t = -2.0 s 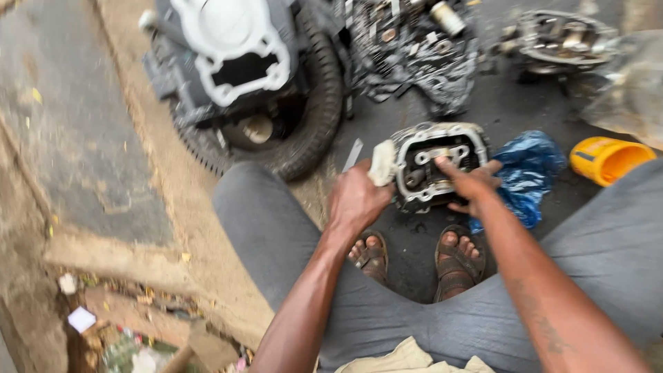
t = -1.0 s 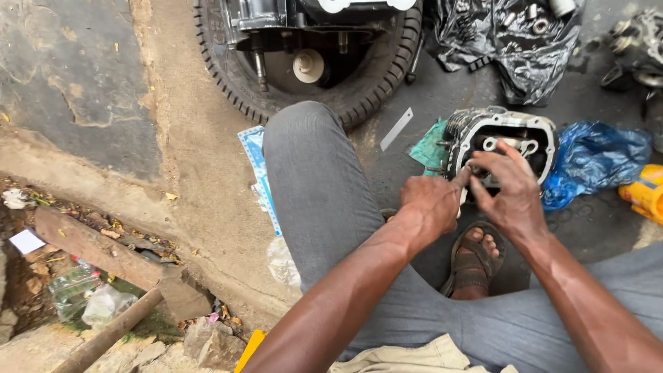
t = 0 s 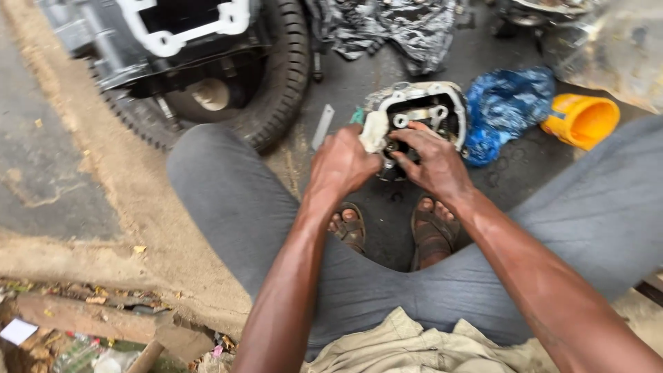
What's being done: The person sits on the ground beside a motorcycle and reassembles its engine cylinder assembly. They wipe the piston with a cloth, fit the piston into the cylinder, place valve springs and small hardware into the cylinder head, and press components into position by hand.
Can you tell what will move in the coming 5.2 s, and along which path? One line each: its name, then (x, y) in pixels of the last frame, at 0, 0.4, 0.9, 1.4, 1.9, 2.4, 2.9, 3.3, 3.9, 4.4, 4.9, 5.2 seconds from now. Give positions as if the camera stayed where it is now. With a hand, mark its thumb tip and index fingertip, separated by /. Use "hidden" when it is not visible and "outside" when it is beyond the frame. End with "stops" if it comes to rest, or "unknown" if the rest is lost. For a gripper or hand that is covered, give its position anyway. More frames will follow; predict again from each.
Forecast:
open aluminium cylinder head: (416, 124) (417, 123) (420, 124) (417, 124) (416, 119) (424, 120) (427, 119) stops
off-white rag: (374, 132) (376, 132) (387, 133) (390, 135) (395, 135) (397, 137) (394, 135) (396, 135) (412, 151) (399, 147) (406, 144) (398, 145)
left hand: (366, 158)/(362, 140) (366, 162)/(364, 142) (386, 160)/(373, 147) (393, 161)/(376, 153) (393, 165)/(380, 162) (384, 166)/(382, 165) (388, 160)/(385, 152) (392, 158)/(385, 142) (406, 169)/(400, 142) (399, 160)/(394, 136) (400, 164)/(395, 139) (388, 168)/(390, 143)
right hand: (394, 156)/(393, 134) (393, 157)/(390, 135) (397, 160)/(397, 137) (397, 158)/(397, 136) (398, 163)/(396, 140) (443, 100)/(483, 112) (424, 126)/(463, 117) (421, 125)/(471, 119) (425, 121)/(464, 115) (420, 124)/(471, 115) stops

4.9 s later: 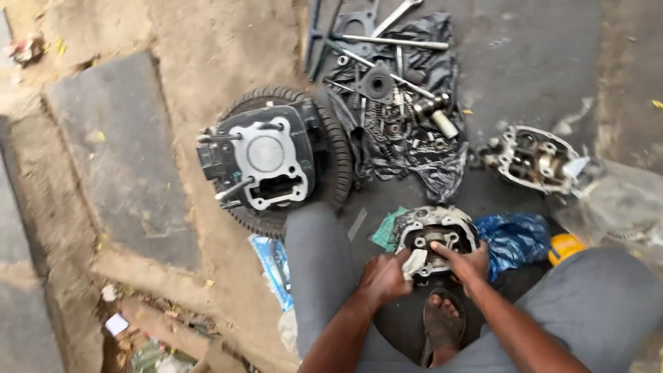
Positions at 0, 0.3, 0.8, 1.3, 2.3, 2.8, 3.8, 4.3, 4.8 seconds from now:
open aluminium cylinder head: (437, 241) (432, 244) (435, 249) (436, 252) (432, 253) (435, 263) stops
off-white rag: (414, 262) (406, 265) (402, 263) (393, 259) (374, 292) (350, 258) (356, 294) stops
dark valve spring: hidden hidden hidden hidden hidden (414, 278) (414, 278) (426, 269) (428, 267)
left hand: (404, 283)/(404, 259) (392, 288)/(398, 264) (393, 286)/(398, 258) (386, 283)/(390, 256) (366, 326)/(369, 280) (347, 276)/(346, 254) (419, 290)/(412, 269) (425, 279)/(421, 271) (425, 272)/(419, 272)
right hand: (433, 245)/(476, 241) (429, 247)/(476, 241) (432, 250)/(482, 243) (434, 250)/(486, 243) (447, 285)/(441, 244) (420, 297)/(412, 265) (465, 260)/(466, 257) (472, 260)/(475, 260) (465, 259)/(470, 257)

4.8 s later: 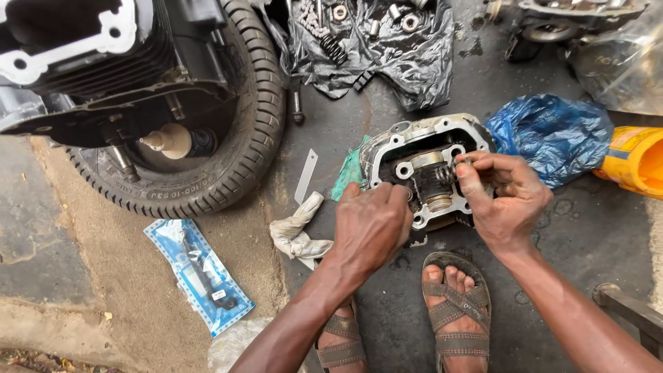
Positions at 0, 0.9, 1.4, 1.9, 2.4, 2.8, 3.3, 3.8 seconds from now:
valve spring with retainer: (456, 171) (539, 150) stops
dark valve spring: (408, 194) (310, 164) (322, 168) (314, 194) (328, 203) (340, 212) (391, 202) (395, 198)
left hand: (404, 204)/(395, 207) (314, 173)/(314, 152) (325, 178)/(323, 157) (322, 207)/(314, 183) (332, 219)/(326, 193) (345, 226)/(335, 194) (394, 219)/(389, 184) (389, 220)/(382, 200)
right hand: (466, 166)/(473, 163) (521, 155)/(557, 135) (392, 212)/(391, 198) (397, 212)/(384, 202) (396, 211)/(389, 201) (365, 160)/(372, 162) (471, 178)/(472, 177) (456, 196)/(457, 194)

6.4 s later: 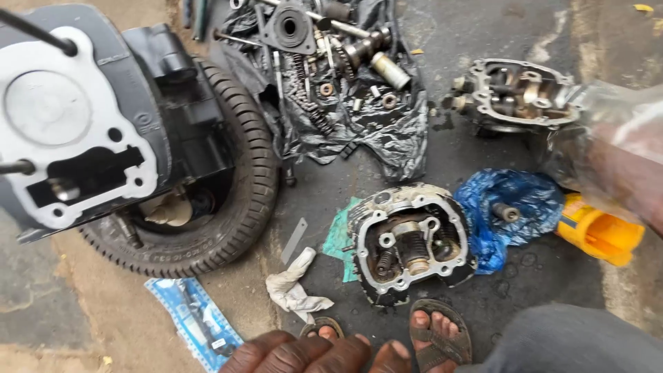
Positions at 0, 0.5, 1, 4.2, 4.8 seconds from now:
clear plastic bag of parts: hidden (593, 125) (532, 201) (492, 194) (492, 194)

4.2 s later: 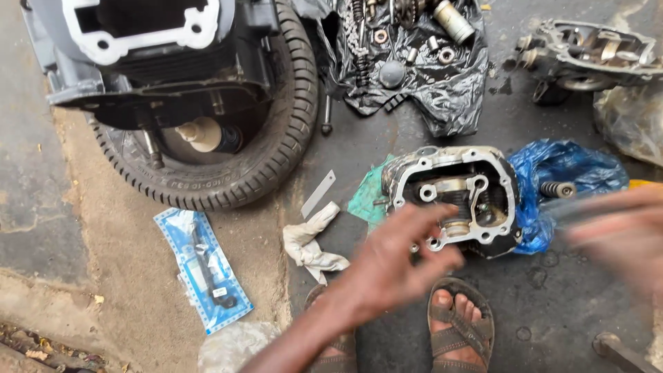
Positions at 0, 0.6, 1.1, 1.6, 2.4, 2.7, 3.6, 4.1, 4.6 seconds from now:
open aluminium cylinder head: (454, 201) (454, 201) (454, 201) (454, 201) (454, 201) (454, 201) (444, 207) (549, 311) (535, 313)
off-white rag: (311, 246) (311, 246) (311, 246) (381, 246) (279, 246) stops
round black cap: hidden (341, 224) (393, 278) (387, 281) (377, 286) (318, 244) hidden hidden hidden
left hand: (452, 254)/(447, 209) (349, 248)/(335, 212) (333, 274)/(320, 233) (376, 263)/(369, 245) (379, 303)/(378, 263) (327, 251)/(324, 228) (395, 232)/(380, 209) (433, 268)/(438, 253) (414, 188)/(409, 181)

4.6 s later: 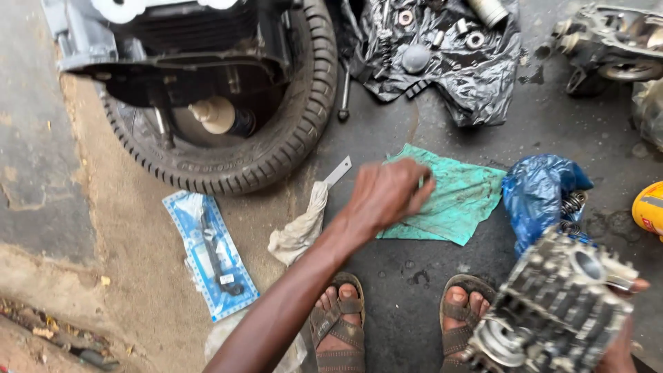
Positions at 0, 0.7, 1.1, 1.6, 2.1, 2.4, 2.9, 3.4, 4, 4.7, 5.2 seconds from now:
open aluminium cylinder head: (554, 309) (510, 277) (497, 219) (445, 194) (438, 186) (436, 177) (432, 179) (429, 169) (421, 178) (425, 187) (428, 187)
round black cap: hidden (399, 206) (406, 180) hidden hidden hidden hidden hidden hidden hidden hidden
left hand: (430, 174)/(424, 167) (416, 206)/(415, 197) (404, 193)/(402, 173) (383, 192)/(380, 170) (404, 207)/(378, 161) (403, 206)/(403, 196) (397, 205)/(396, 197) (384, 196)/(389, 192) (388, 195)/(383, 198) (387, 194)/(387, 186) (390, 197)/(384, 193)
right hand: (566, 280)/(571, 267) (597, 240)/(546, 237) (580, 196)/(541, 199) (512, 167)/(495, 180) (484, 180)/(532, 160) (407, 226)/(421, 154) (399, 235)/(416, 155) (387, 231)/(406, 152) (385, 230)/(403, 155) (381, 236)/(403, 157) (385, 239)/(406, 160)

